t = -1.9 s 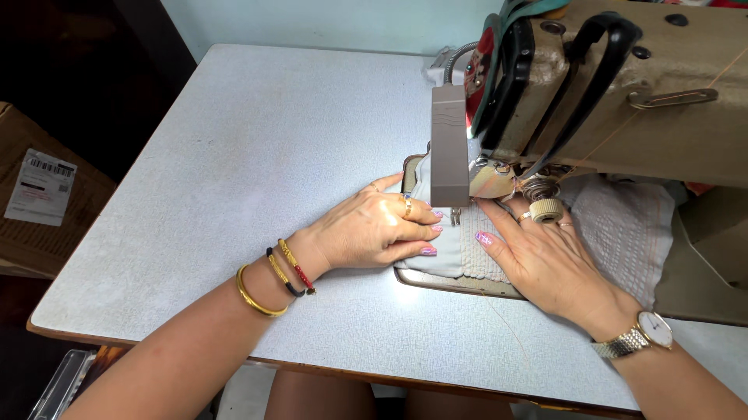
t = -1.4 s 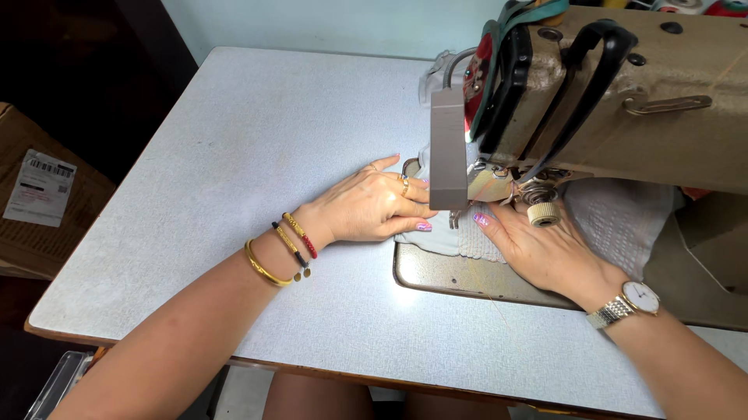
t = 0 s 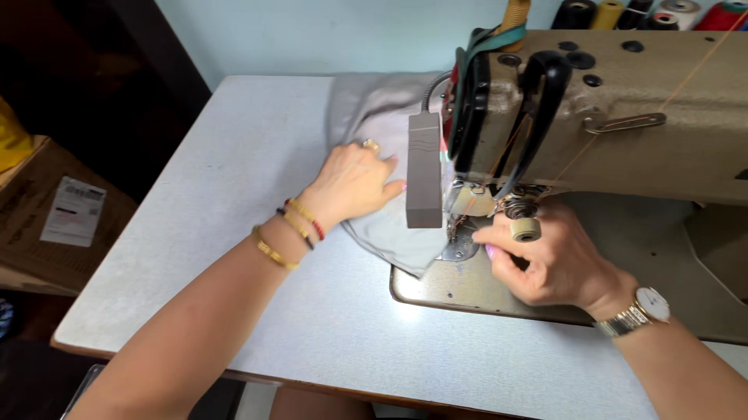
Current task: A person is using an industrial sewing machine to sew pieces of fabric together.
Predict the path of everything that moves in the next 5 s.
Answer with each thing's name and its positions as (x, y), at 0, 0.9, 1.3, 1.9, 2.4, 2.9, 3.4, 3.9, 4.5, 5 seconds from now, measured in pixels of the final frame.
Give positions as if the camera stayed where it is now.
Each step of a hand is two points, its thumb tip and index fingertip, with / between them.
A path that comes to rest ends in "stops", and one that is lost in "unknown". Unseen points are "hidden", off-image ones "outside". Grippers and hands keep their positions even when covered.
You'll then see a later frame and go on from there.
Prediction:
gray smocked fabric garment: (386, 163) (307, 285) (323, 284) (327, 285) (325, 285) (351, 319) (357, 310) (364, 303) (336, 304) (329, 296)
left hand: (404, 182)/(389, 167) (430, 327)/(444, 270) (445, 346)/(454, 277) (451, 337)/(455, 261) (462, 313)/(435, 220) (465, 281)/(445, 194) (470, 261)/(437, 193) (477, 260)/(432, 178) (466, 340)/(429, 257) (457, 325)/(425, 240)
right hand: (491, 246)/(477, 246) (483, 268)/(473, 248) (492, 262)/(478, 242) (488, 255)/(478, 235) (490, 244)/(483, 232) (496, 225)/(497, 210) (491, 247)/(481, 248) (486, 249)/(491, 245) (482, 321)/(464, 299) (479, 305)/(464, 282)

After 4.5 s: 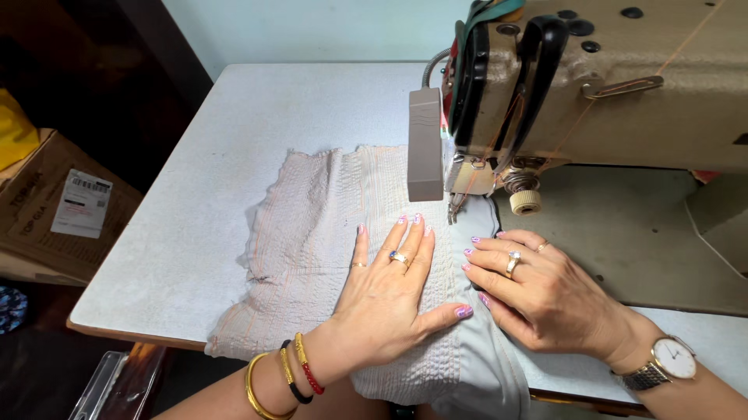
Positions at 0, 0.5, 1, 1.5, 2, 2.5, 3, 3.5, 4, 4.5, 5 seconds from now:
gray smocked fabric garment: (339, 280) (332, 273) (335, 257) (337, 245) (335, 245) (338, 232) (339, 219) (349, 230) (347, 222) (348, 215) (350, 205)
left hand: (467, 312)/(430, 234) (458, 299)/(426, 218) (459, 273)/(430, 200) (456, 261)/(428, 205) (457, 259)/(422, 214) (457, 244)/(444, 171) (458, 239)/(446, 159) (456, 295)/(430, 226) (454, 276)/(429, 206) (460, 253)/(430, 202) (460, 237)/(443, 165)
right hand: (482, 293)/(464, 272) (479, 279)/(464, 256) (483, 264)/(469, 235) (483, 263)/(463, 227) (482, 262)/(463, 231) (487, 252)/(464, 215) (484, 267)/(467, 252) (486, 274)/(475, 261) (482, 272)/(475, 241) (490, 255)/(475, 217) (487, 274)/(475, 250)

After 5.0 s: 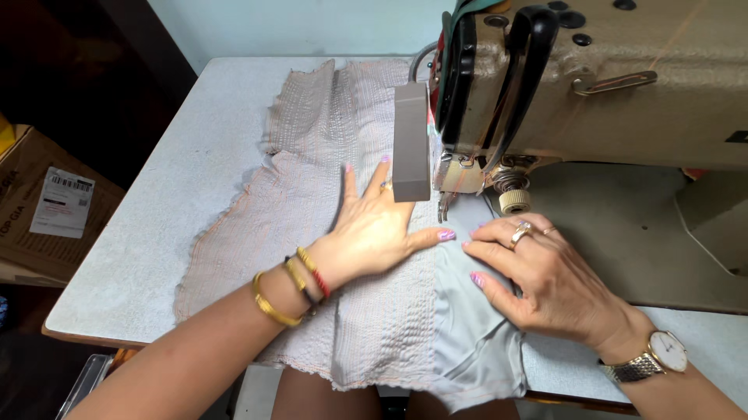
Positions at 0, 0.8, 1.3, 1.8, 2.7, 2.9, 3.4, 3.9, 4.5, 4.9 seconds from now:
gray smocked fabric garment: (337, 204) (350, 200) (353, 188) (355, 172) (356, 154) (354, 150) (358, 141) (359, 129) (355, 119) (353, 136)
left hand: (450, 235)/(433, 162) (455, 308)/(425, 224) (461, 283)/(428, 204) (459, 256)/(438, 193) (433, 249)/(423, 207) (426, 257)/(428, 202) (425, 243)/(430, 190) (425, 224)/(429, 172) (396, 158)/(407, 129) (379, 158)/(355, 129)
right hand: (477, 274)/(465, 249) (510, 253)/(481, 236) (512, 229)/(475, 205) (518, 212)/(484, 205) (471, 265)/(464, 210) (480, 263)/(466, 214) (480, 247)/(469, 200) (477, 225)/(467, 194) (474, 208)/(487, 225) (490, 208)/(496, 214)

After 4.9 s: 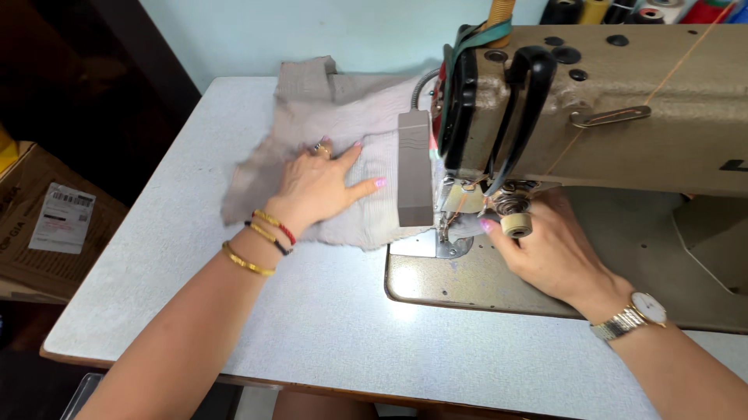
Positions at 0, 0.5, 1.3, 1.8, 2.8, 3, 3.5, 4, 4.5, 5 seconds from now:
gray smocked fabric garment: (356, 157) (295, 275) (400, 344) (481, 353) (503, 340) (503, 336) (509, 325) (518, 309) (536, 306) (536, 309)
left hand: (382, 179)/(358, 149) (373, 310)/(335, 335) (409, 290)/(418, 251) (453, 322)/(429, 259) (455, 303)/(422, 233) (455, 298)/(424, 229) (457, 277)/(425, 224) (463, 254)/(446, 188) (450, 296)/(430, 235) (465, 324)/(422, 236)
right hand: (492, 229)/(498, 234) (425, 326)/(447, 275) (435, 344)/(464, 274) (504, 329)/(473, 272) (519, 294)/(478, 245) (519, 288)/(480, 239) (516, 257)/(478, 219) (518, 235)/(512, 228) (475, 306)/(490, 250) (499, 299)/(493, 240)

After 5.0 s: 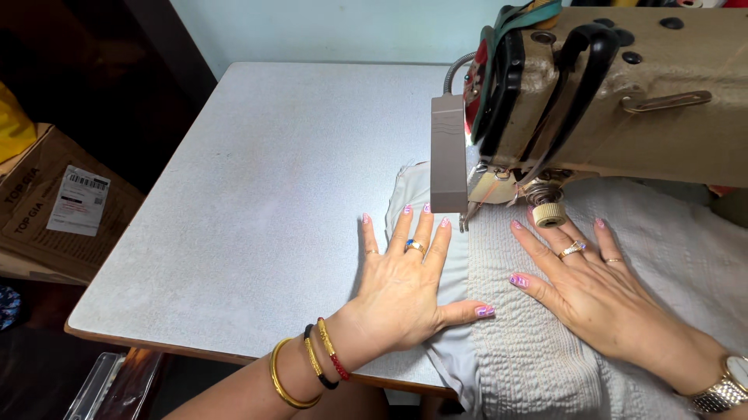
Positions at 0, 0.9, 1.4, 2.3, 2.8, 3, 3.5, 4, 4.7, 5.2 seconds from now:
gray smocked fabric garment: (561, 297) (557, 295) (567, 290) (572, 276) (572, 268) (571, 263) (575, 267) (578, 260) (586, 254) (587, 247)
left hand: (488, 310)/(444, 222) (482, 262)/(466, 173) (480, 243)/(452, 142) (442, 250)/(446, 212) (442, 221)/(454, 193) (440, 213)/(460, 178) (447, 178)/(454, 162) (460, 259)/(454, 245) (455, 253)/(450, 233) (456, 241)/(449, 223)
right hand: (521, 288)/(516, 229) (520, 237)/(515, 195) (518, 212)/(516, 174) (496, 260)/(499, 211) (496, 233)/(495, 209) (494, 227)/(507, 219) (478, 202)/(490, 185) (482, 245)/(487, 212) (483, 273)/(469, 239) (483, 261)/(479, 228)

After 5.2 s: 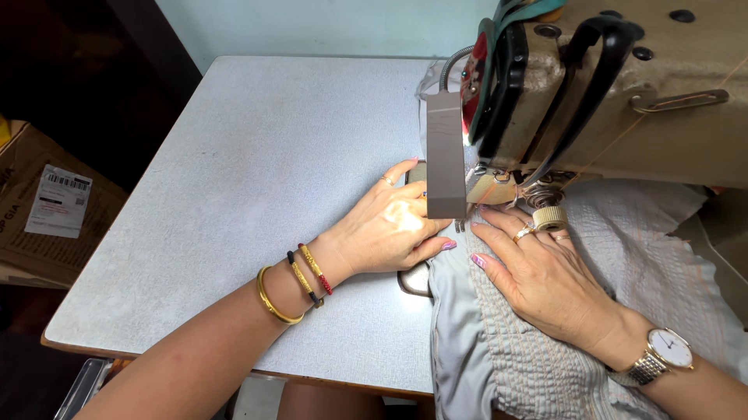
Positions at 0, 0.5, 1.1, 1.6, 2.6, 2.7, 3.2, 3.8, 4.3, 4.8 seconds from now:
gray smocked fabric garment: (587, 247) (593, 242) (582, 242) (590, 231) (595, 231) (598, 230) (597, 227) (598, 218) (595, 210) (596, 202)
left hand: (452, 242)/(444, 223) (477, 253)/(454, 248) (470, 310)/(452, 262) (463, 285)/(450, 221) (450, 277)/(439, 247) (452, 285)/(449, 252) (433, 274)/(439, 234) (431, 245)/(436, 217) (429, 222)/(438, 196) (454, 155)/(457, 132)
right hand: (479, 262)/(475, 227) (495, 266)/(485, 222) (498, 289)/(495, 235) (500, 268)/(496, 216) (489, 272)/(485, 223) (492, 277)/(486, 226) (493, 271)/(486, 220) (488, 249)/(484, 205) (486, 225)/(485, 204) (471, 200)/(482, 203)

